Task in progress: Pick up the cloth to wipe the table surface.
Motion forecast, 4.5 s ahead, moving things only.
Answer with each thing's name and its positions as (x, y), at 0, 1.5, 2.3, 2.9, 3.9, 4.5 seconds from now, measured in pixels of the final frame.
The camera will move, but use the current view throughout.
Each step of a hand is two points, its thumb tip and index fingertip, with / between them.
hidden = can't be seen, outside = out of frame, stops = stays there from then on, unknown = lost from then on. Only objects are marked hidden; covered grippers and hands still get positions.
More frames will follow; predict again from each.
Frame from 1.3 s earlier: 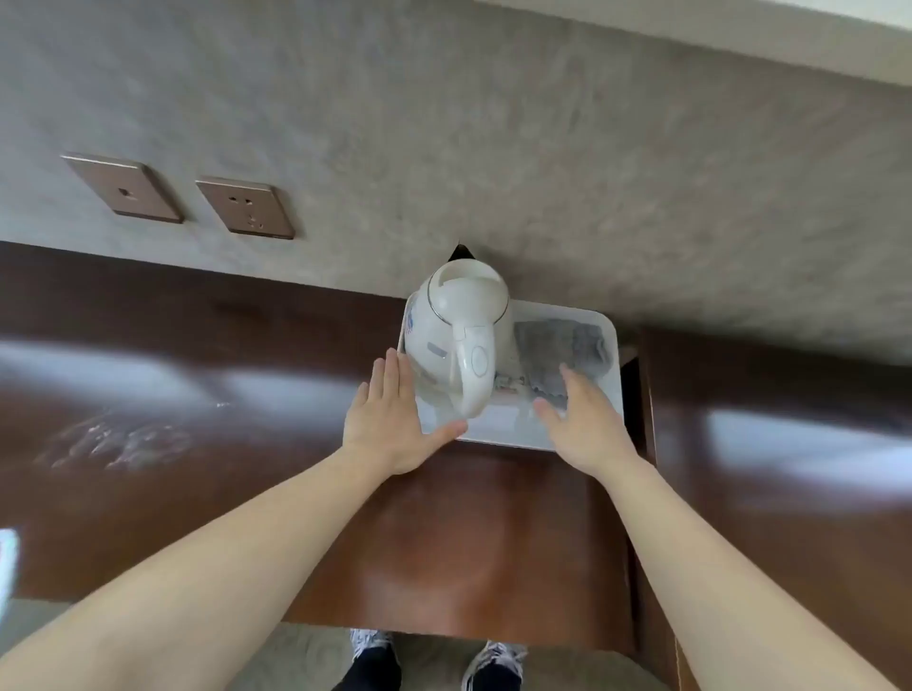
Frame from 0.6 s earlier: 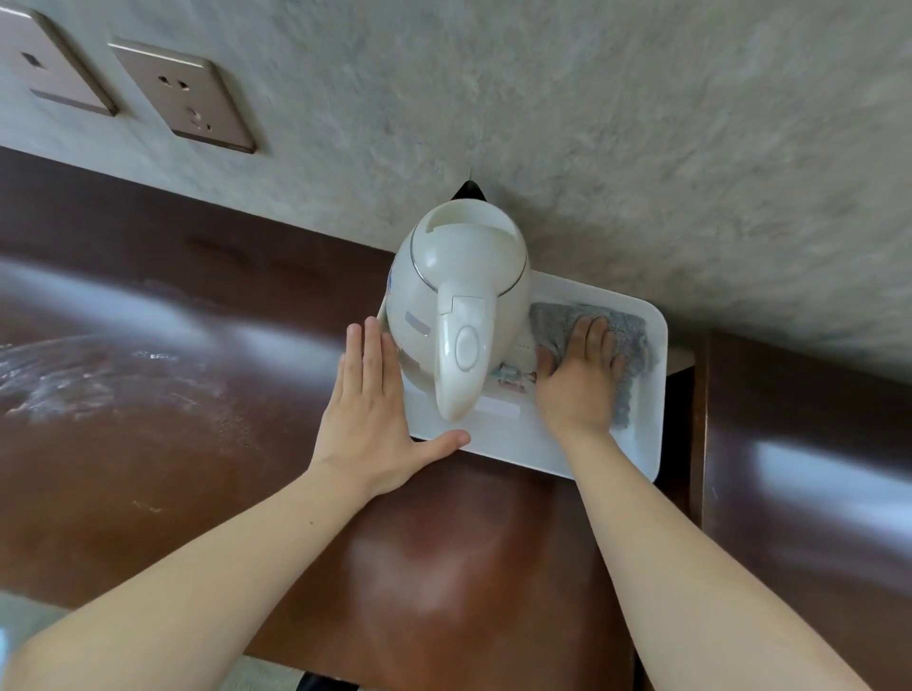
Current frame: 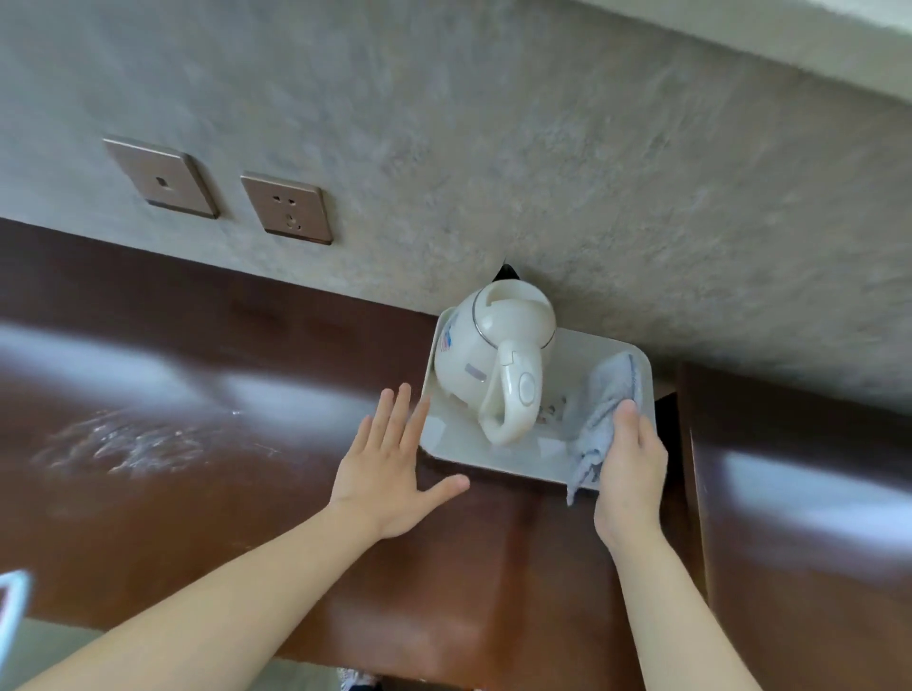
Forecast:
gray cleaning cloth: (601, 416) (226, 548) (363, 363) (226, 472) (229, 359) (181, 471)
left hand: (466, 472)/(420, 387) (16, 488)/(8, 407) (42, 471)/(34, 400) (30, 468)/(34, 402) (36, 468)/(34, 403) (41, 468)/(36, 401)
right hand: (629, 400)/(598, 408) (195, 556)/(232, 497) (344, 369)/(359, 327) (202, 507)/(213, 443) (202, 372)/(214, 331) (155, 485)/(193, 435)

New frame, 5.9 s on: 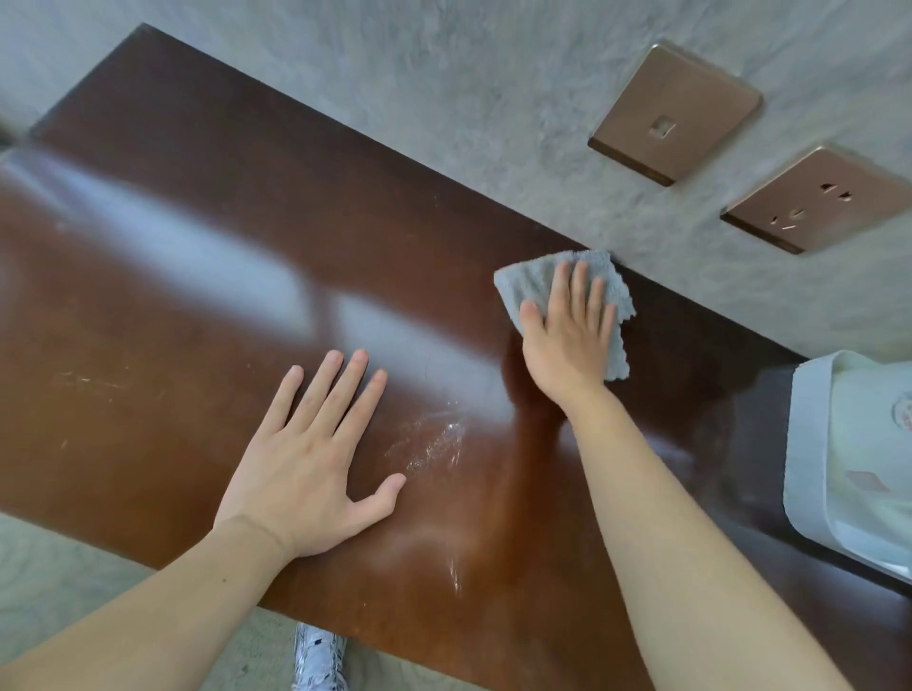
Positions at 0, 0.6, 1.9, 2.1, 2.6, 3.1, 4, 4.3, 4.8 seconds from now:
gray cleaning cloth: (570, 306) (566, 379) (449, 231) (447, 247) (548, 512) (476, 506) (430, 578) (452, 432) (449, 251)
left hand: (394, 473)/(372, 373) (393, 478)/(372, 375) (395, 477)/(371, 378) (397, 475)/(372, 375) (403, 489)/(369, 370) (357, 482)/(335, 371) (342, 459)/(325, 366) (343, 450)/(315, 359) (342, 449)/(316, 363)
right hand: (536, 303)/(570, 263) (528, 383)/(578, 337) (417, 235)/(433, 186) (419, 265)/(428, 210) (515, 507)/(558, 453) (420, 497)/(479, 445) (368, 596)/(418, 524) (396, 437)/(442, 381) (404, 260)/(431, 212)

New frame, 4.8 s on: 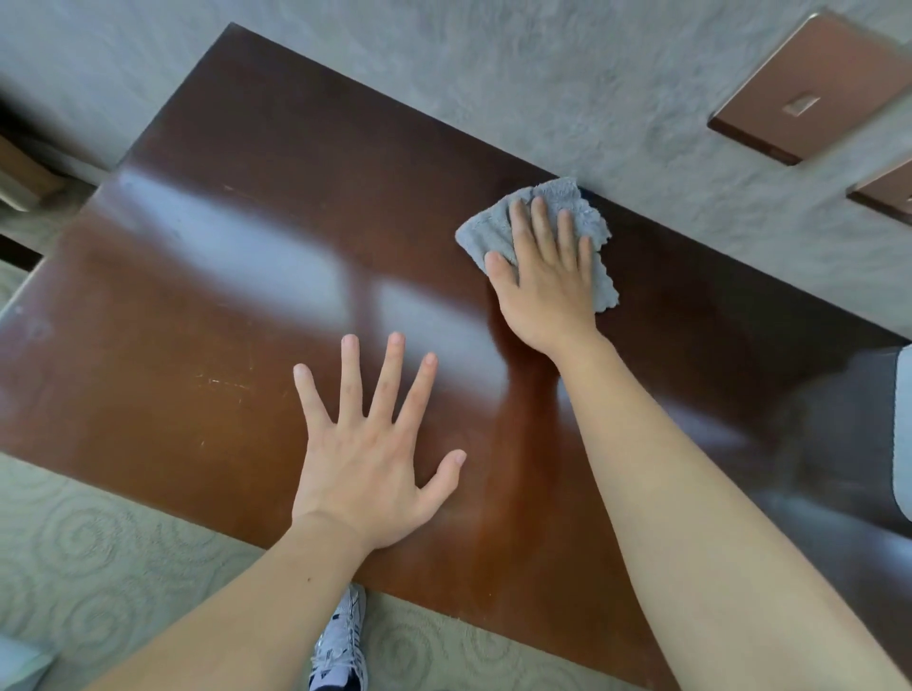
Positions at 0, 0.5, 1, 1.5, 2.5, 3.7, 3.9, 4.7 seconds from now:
gray cleaning cloth: (544, 241) (595, 271) (537, 261) (548, 411) (548, 413) (691, 343) (650, 488) (832, 597)
left hand: (453, 443)/(419, 358) (450, 449)/(417, 361) (450, 447)/(415, 361) (450, 447)/(416, 358) (438, 433)/(411, 358) (441, 436)/(410, 359) (446, 440)/(414, 362) (664, 504)/(626, 407)
right hand: (500, 252)/(524, 201) (556, 261)/(591, 225) (501, 281)/(513, 228) (502, 432)/(517, 368) (498, 420)/(526, 365) (652, 337)/(681, 298) (597, 497)/(628, 440) (782, 587)/(820, 548)

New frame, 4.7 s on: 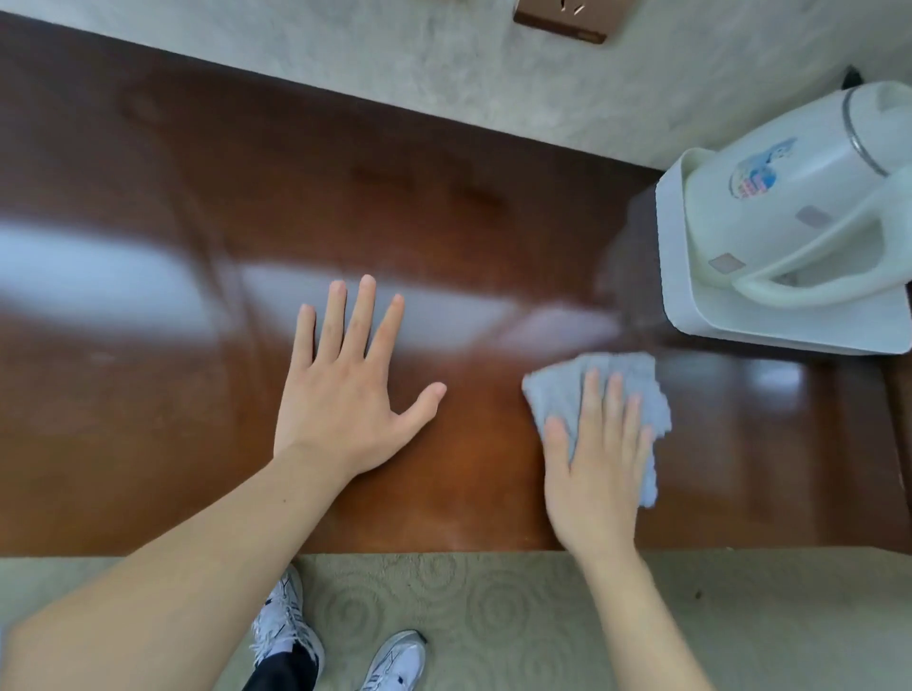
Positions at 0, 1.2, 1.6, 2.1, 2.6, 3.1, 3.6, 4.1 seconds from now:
gray cleaning cloth: (604, 416) (617, 350) (553, 179) (503, 182) (507, 175) (423, 150) (596, 367) (522, 211)
right hand: (562, 422)/(596, 377) (577, 352)/(604, 310) (512, 169)/(547, 137) (461, 179)/(494, 137) (464, 165)/(501, 133) (390, 166)/(396, 116) (558, 385)/(581, 334) (488, 228)/(506, 185)

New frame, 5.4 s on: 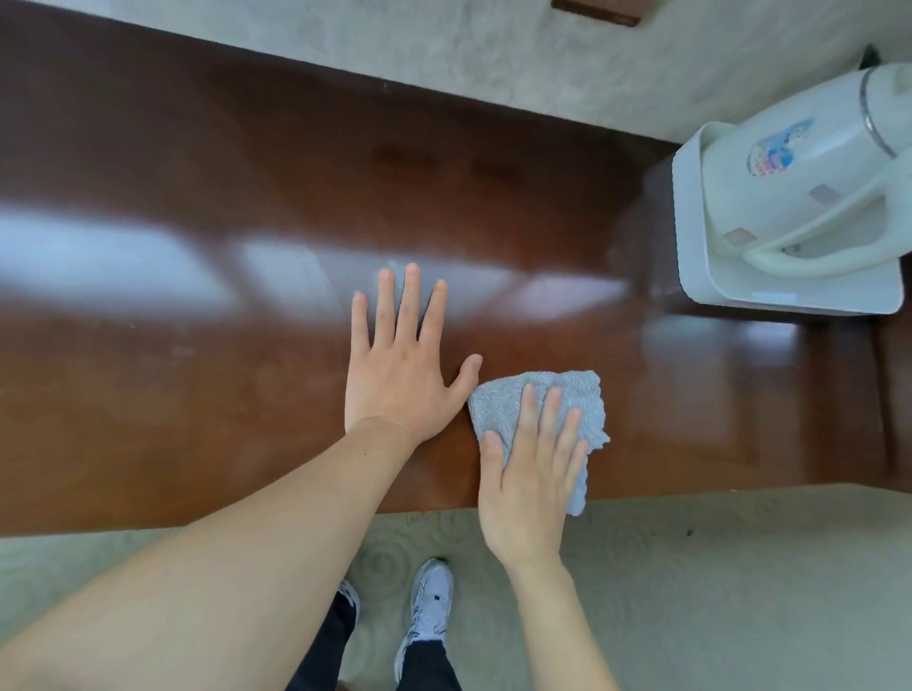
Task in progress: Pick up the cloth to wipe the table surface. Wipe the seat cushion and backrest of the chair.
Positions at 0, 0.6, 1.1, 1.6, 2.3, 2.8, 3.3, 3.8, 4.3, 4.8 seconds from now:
gray cleaning cloth: (543, 427) (564, 342) (551, 502) hidden hidden hidden hidden outside outside outside
left hand: (473, 352)/(431, 284) (480, 362)/(435, 281) (416, 627)/(359, 508) unknown
right hand: (496, 435)/(535, 389) (531, 359)/(541, 317) (577, 440)/(544, 447) unknown

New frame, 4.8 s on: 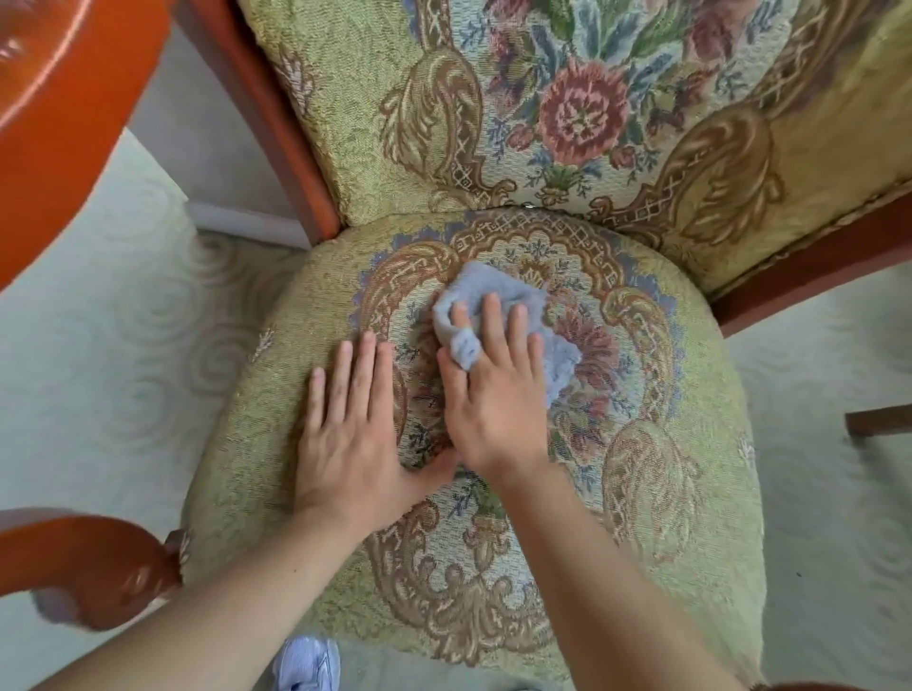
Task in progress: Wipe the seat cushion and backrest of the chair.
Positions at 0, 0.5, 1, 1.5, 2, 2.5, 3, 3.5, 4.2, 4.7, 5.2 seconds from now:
gray cleaning cloth: (502, 331) (559, 385) (587, 325) (522, 346) (510, 312) (292, 329) (292, 337) (249, 426) (379, 441) (704, 512) (730, 372)
left hand: (459, 453)/(377, 345) (458, 446)/(365, 342) (459, 446)/(369, 346) (424, 503)/(329, 395) (410, 529)/(322, 419) (393, 571)/(323, 441) (363, 611)/(320, 495) (330, 597)/(263, 497) (324, 589)/(227, 462) (517, 545)/(487, 395) (563, 489)/(541, 350)
right hand: (447, 349)/(460, 298) (547, 440)/(533, 389) (542, 317)/(541, 306) (512, 392)/(507, 339) (465, 310)/(477, 327) (248, 366)/(271, 328) (276, 350)/(318, 332) (253, 437)/(300, 437) (369, 481)/(362, 423) (699, 525)/(694, 517) (727, 372)/(714, 370)

